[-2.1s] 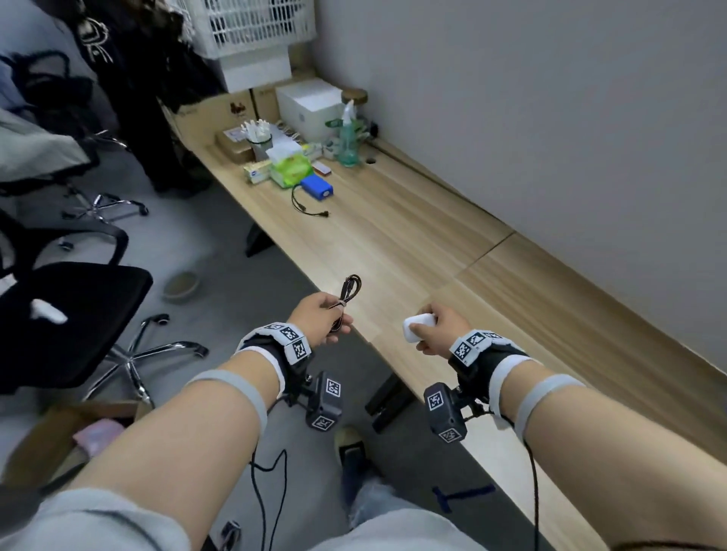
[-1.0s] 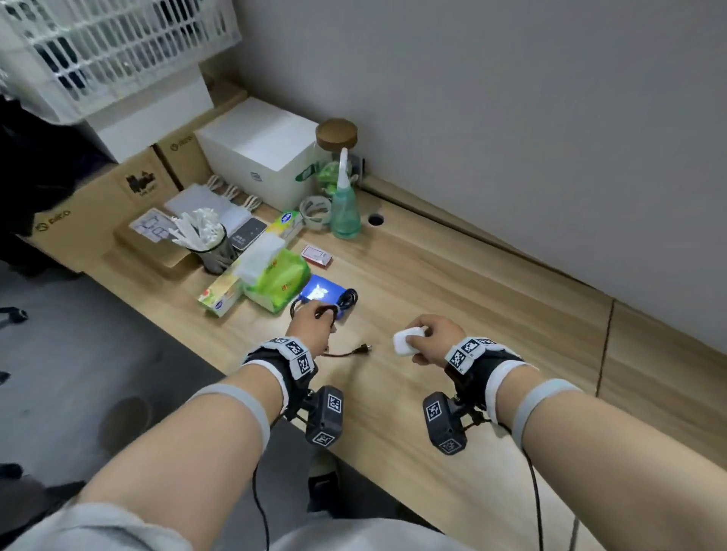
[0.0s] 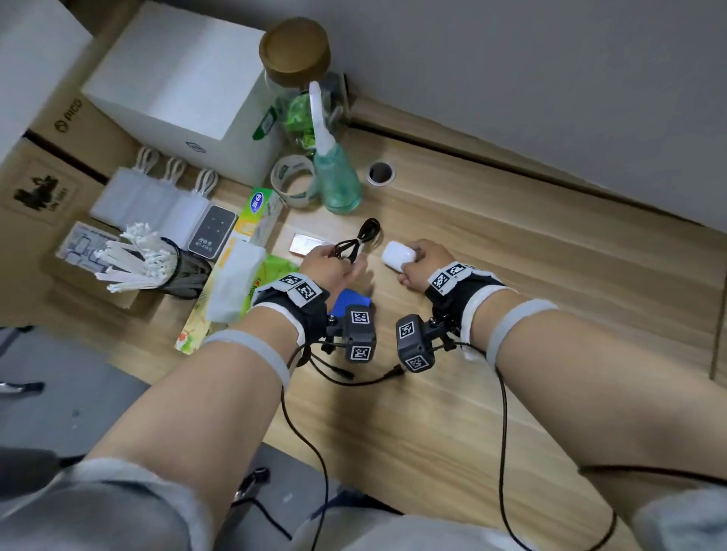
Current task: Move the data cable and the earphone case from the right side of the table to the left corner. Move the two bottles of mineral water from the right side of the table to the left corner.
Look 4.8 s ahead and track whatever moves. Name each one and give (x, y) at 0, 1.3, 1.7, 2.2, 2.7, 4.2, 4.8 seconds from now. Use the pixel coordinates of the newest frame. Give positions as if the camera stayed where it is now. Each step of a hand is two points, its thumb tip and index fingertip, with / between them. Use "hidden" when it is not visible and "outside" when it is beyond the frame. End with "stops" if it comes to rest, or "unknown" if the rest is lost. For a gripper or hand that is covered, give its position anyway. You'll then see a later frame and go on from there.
coiled black data cable: (358, 240) (382, 270) stops
white earphone case: (398, 256) (413, 271) stops
left hand: (357, 272)/(355, 260) outside unknown
right hand: (402, 274)/(400, 256) outside unknown

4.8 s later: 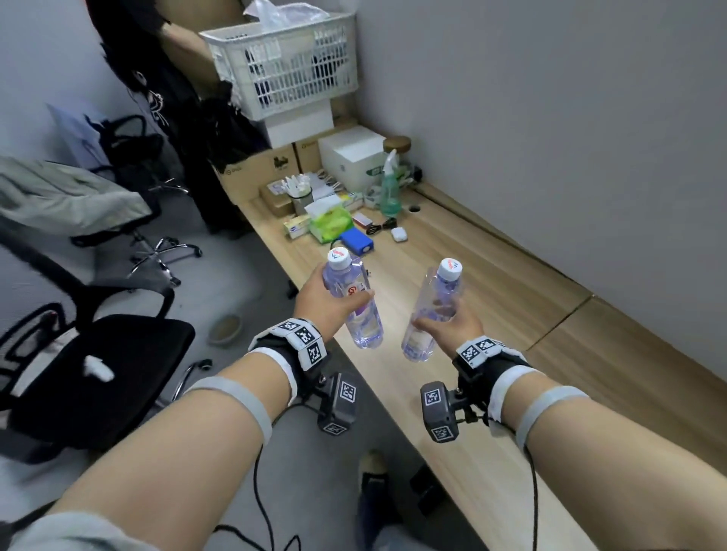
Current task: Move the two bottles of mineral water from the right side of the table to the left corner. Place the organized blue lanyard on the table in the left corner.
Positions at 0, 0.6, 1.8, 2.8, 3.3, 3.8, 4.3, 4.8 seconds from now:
water bottle with red label: (352, 298) (361, 201) (427, 174) (427, 198) stops
clear water bottle: (433, 309) (417, 223) (457, 194) (455, 208) stops
left hand: (368, 295)/(349, 274) (373, 209)/(363, 194) (432, 189)/(429, 183) (458, 417)/(458, 406) outside outside outside outside
right hand: (416, 320)/(436, 302) (402, 231)/(421, 223) (443, 204)/(463, 207) (477, 508)/(472, 503) outside outside outside outside

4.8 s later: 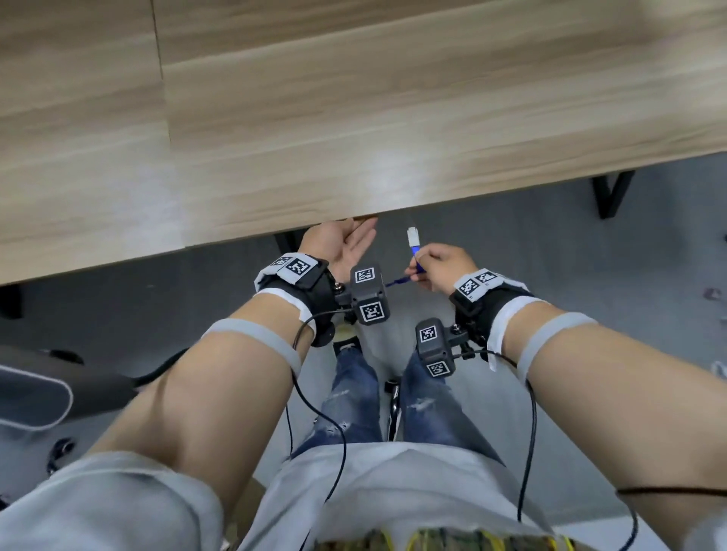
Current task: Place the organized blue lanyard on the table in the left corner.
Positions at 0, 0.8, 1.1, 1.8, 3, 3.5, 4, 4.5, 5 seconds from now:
blue lanyard with badge holder: (410, 266) (711, 240) outside outside outside outside outside (507, 398) (203, 369)
left hand: (352, 224)/(365, 224) (664, 246)/(664, 262) outside outside outside outside outside (555, 427)/(509, 394) (208, 415)/(217, 376)
right hand: (422, 259)/(413, 267) outside outside outside outside outside outside (560, 388)/(606, 406) (272, 364)/(333, 369)

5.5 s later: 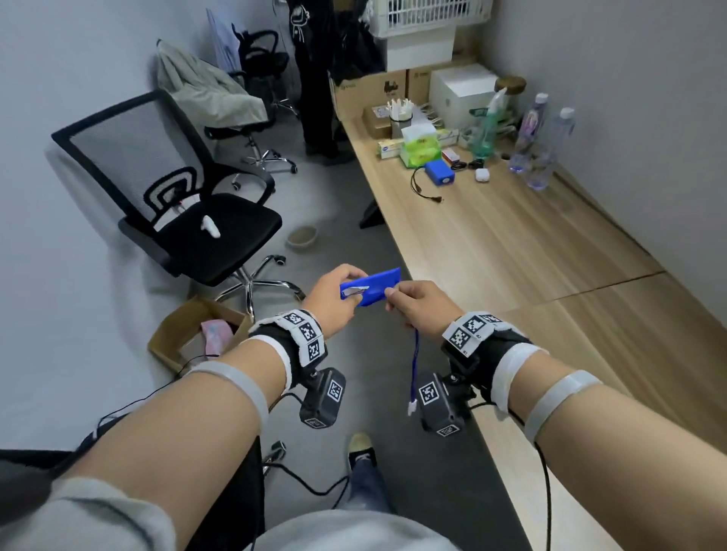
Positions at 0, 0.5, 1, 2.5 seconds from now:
blue lanyard with badge holder: (371, 287) (344, 196) (328, 167) (396, 167)
left hand: (359, 296)/(367, 285) (335, 207)/(341, 202) (322, 177)/(336, 172) (376, 158)/(382, 153)
right hand: (387, 294)/(390, 317) (364, 190)/(368, 200) (337, 157)/(341, 168) (399, 169)/(395, 169)

